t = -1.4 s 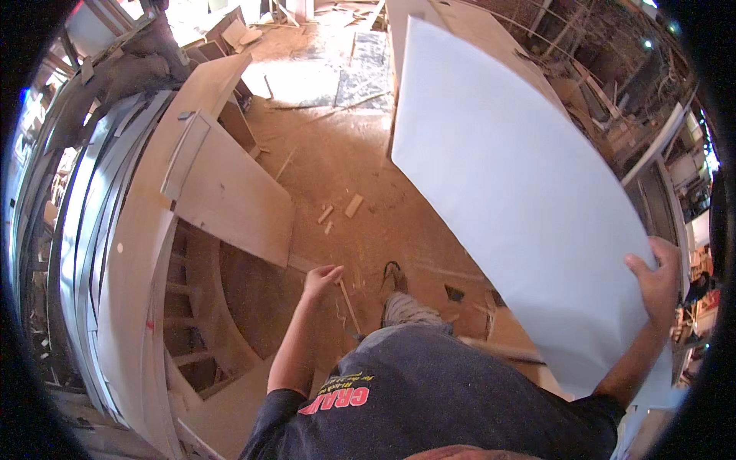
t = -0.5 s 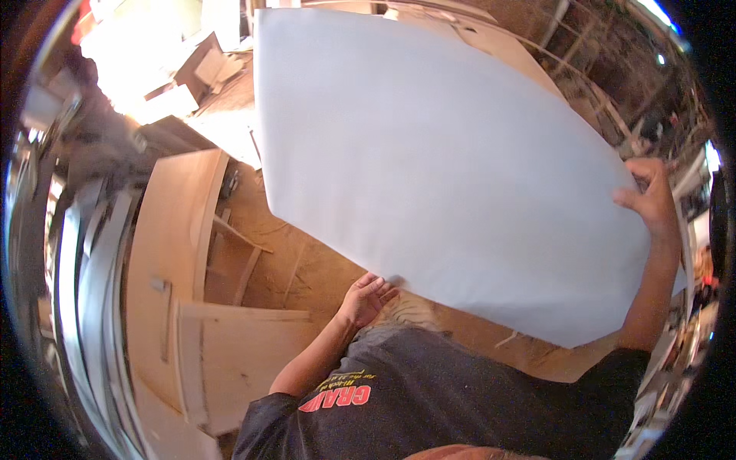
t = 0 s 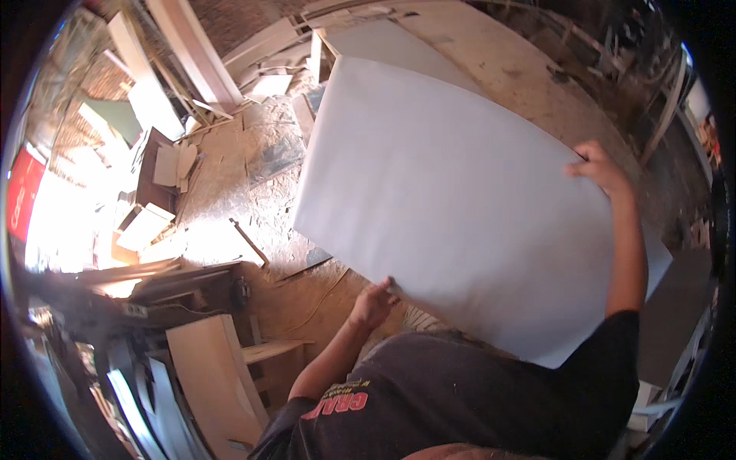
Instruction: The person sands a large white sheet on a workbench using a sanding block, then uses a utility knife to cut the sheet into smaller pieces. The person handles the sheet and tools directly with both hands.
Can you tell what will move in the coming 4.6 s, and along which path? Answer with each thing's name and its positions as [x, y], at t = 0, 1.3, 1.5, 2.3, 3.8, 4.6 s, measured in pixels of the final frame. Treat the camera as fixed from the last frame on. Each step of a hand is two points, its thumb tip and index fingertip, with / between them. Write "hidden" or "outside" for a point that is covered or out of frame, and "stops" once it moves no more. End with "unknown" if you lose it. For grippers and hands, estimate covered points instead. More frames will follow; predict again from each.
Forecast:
large white laminate sheet: [460, 201] [427, 125] [430, 116] [427, 117] [443, 121] [439, 119]
left hand: [387, 281]/[393, 278] [360, 130]/[361, 135] [361, 124]/[364, 130] [362, 120]/[360, 127] [421, 140]/[434, 130] [426, 139]/[438, 128]
right hand: [566, 171]/[573, 167] [485, 112]/[497, 113] [471, 109]/[485, 93] [461, 110]/[481, 107] [488, 121]/[509, 121] [400, 163]/[425, 154]

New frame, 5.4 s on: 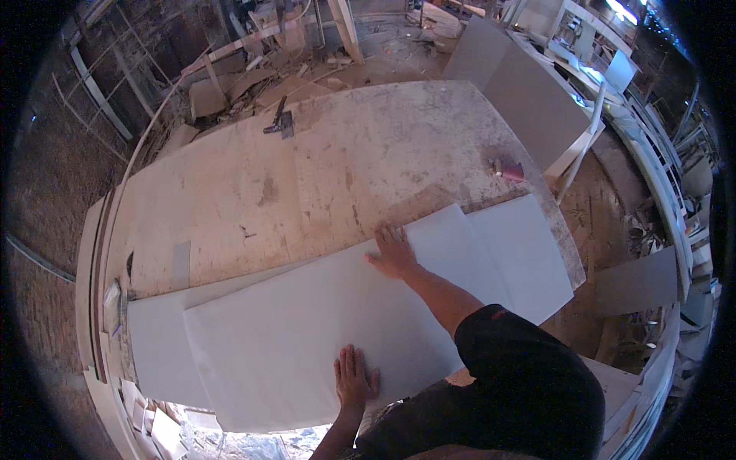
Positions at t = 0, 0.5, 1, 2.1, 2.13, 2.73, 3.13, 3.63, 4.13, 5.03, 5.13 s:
large white laminate sheet: [333, 328] [337, 325] [355, 323] [373, 324] [373, 325] [372, 314] [380, 312] [341, 334] [311, 346] [295, 357] [297, 360]
left hand: [376, 371]/[356, 351] [376, 368]/[357, 348] [376, 367]/[358, 345] [374, 367]/[357, 345] [374, 367]/[357, 345] [370, 374]/[353, 351] [369, 373]/[352, 350] [377, 373]/[357, 351] [215, 408]/[196, 403] [227, 416]/[229, 414] [227, 414]/[229, 412]
right hand: [367, 255]/[379, 226] [404, 355]/[418, 325] [409, 320]/[425, 289] [452, 343]/[477, 320] [451, 339]/[477, 315] [407, 221]/[429, 200] [428, 227]/[448, 206] [489, 325]/[512, 308] [323, 372]/[332, 346] [292, 339]/[305, 315] [303, 365]/[317, 344]

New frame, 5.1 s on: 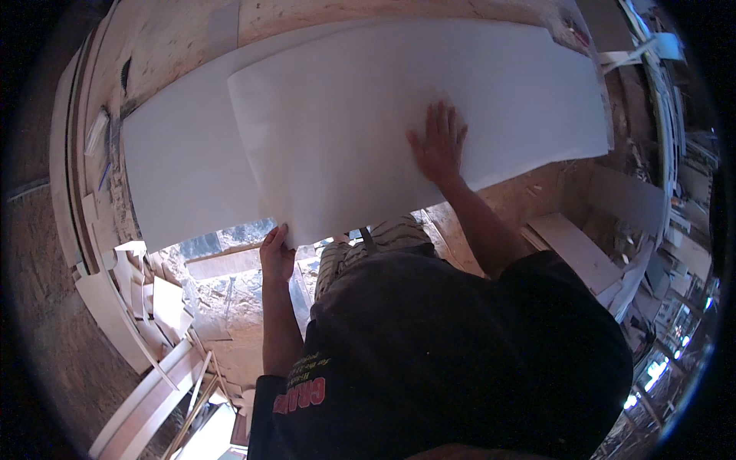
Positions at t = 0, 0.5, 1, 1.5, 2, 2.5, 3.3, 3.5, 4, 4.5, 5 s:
large white laminate sheet: [408, 121] [413, 114] [404, 127] [402, 127] [409, 120] [405, 124] [408, 116] [406, 119] [404, 114] [406, 111] [426, 100]
left hand: [282, 227]/[284, 224] [286, 214]/[287, 211] [292, 218]/[292, 208] [290, 213]/[304, 213] [292, 214]/[309, 211] [288, 217]/[302, 214] [280, 208]/[304, 204] [277, 206]/[307, 206] [282, 207]/[300, 215] [262, 235]/[272, 231] [186, 282]/[188, 284]
right hand: [411, 130]/[433, 104] [399, 157]/[422, 131] [329, 37]/[349, 14] [353, 123]/[377, 96] [347, 178]/[369, 146] [280, 66]/[300, 36] [313, 220]/[321, 187] [299, 200]/[304, 167] [244, 95]/[250, 63] [300, 78]/[313, 50] [303, 164]/[327, 140]

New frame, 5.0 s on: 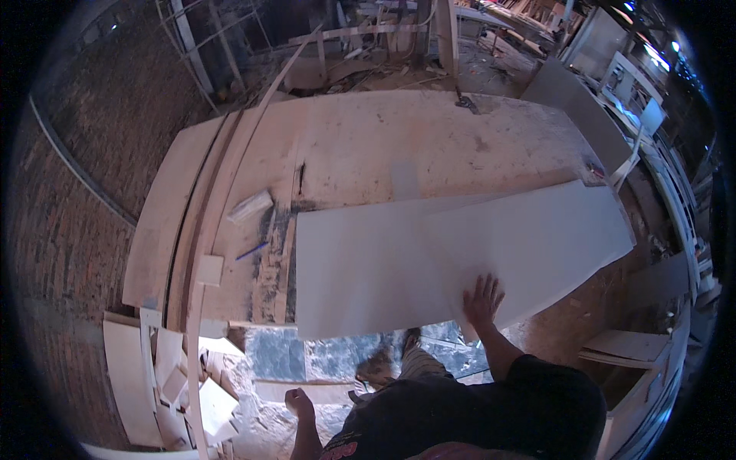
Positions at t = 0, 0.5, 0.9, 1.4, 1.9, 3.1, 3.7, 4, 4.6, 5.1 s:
large white laminate sheet: [523, 253] [531, 252] [533, 252] [533, 252] [533, 252] [533, 252] [533, 252] [534, 245] stops
square wooden sanding block: [209, 270] [209, 270] [209, 270] [212, 267] [274, 270] [589, 359] [598, 293] [594, 282] [577, 290] [571, 293]
left hand: [296, 392]/[297, 393] [246, 325]/[239, 325] [227, 269]/[203, 254] [225, 272]/[208, 256] [288, 275]/[273, 256] [574, 347]/[569, 342] [553, 310]/[545, 318] [521, 308]/[518, 315] [506, 312]/[504, 311] [507, 311]/[505, 308]
right hand: [464, 294]/[480, 277] [459, 290]/[478, 276] [463, 353]/[482, 350] [423, 410]/[437, 414] [428, 374]/[432, 376] [588, 362]/[587, 362] [596, 292]/[592, 291] [591, 281]/[586, 280] [575, 286]/[569, 289] [570, 288]/[565, 291]

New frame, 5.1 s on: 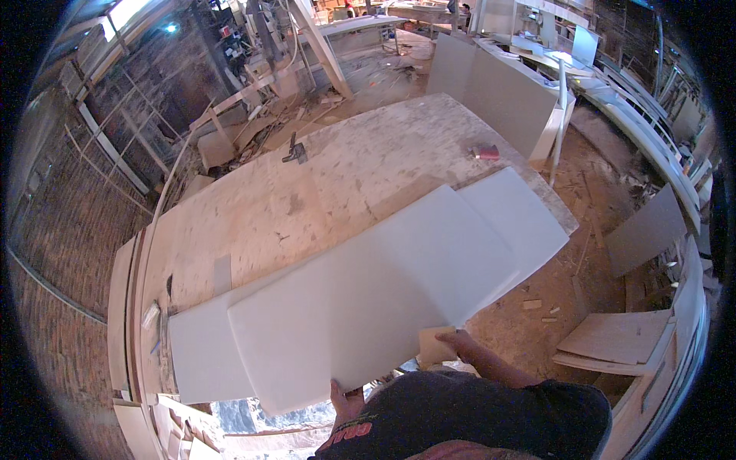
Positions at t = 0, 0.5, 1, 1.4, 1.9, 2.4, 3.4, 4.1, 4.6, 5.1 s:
square wooden sanding block: [436, 345] [438, 335] [434, 329] [432, 338] [430, 337] [430, 332] [457, 330] [458, 323] [458, 313] [453, 300]
left hand: [329, 381]/[340, 374] [322, 380]/[332, 374] [317, 380]/[326, 374] [314, 382]/[324, 376] [310, 379]/[320, 374] [310, 375]/[320, 372] [361, 390]/[359, 396] [442, 323]/[439, 309] [427, 347]/[425, 339] [349, 374]/[332, 360]
right hand: [437, 337]/[438, 338] [443, 329]/[437, 327] [441, 319]/[436, 319] [440, 328]/[432, 327] [437, 326]/[430, 325] [438, 323]/[428, 321] [468, 323]/[458, 320] [466, 321]/[457, 312] [469, 310]/[458, 302] [460, 293]/[449, 287]

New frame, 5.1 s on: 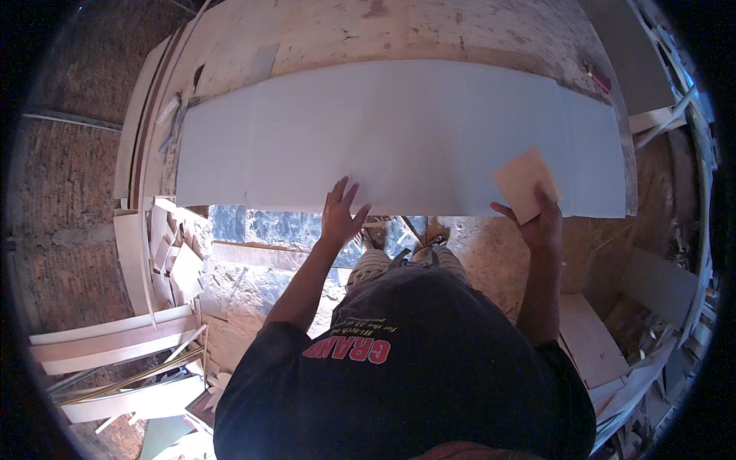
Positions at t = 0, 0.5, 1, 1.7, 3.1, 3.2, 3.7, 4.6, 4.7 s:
large white laminate sheet: [391, 138] [406, 144] [398, 153] [397, 153] [405, 157] [403, 157] [406, 152] stops
square wooden sanding block: [526, 184] [409, 191] [409, 148] [408, 57] [433, 84] [432, 81] [437, 113] [462, 140] [461, 109]
left hand: [368, 207]/[356, 184] [341, 160]/[326, 137] [338, 161]/[321, 138] [335, 163]/[319, 138] [331, 163]/[316, 138] [330, 164]/[316, 139] [331, 161]/[316, 136] [422, 172]/[412, 141] [420, 175]/[412, 144]
right hand: [540, 182]/[526, 167] [419, 198]/[409, 176] [417, 153]/[411, 138] [422, 66]/[408, 57] [441, 90]/[434, 80] [442, 85]/[433, 75] [449, 120]/[438, 112] [464, 147]/[464, 131] [472, 114]/[462, 101]

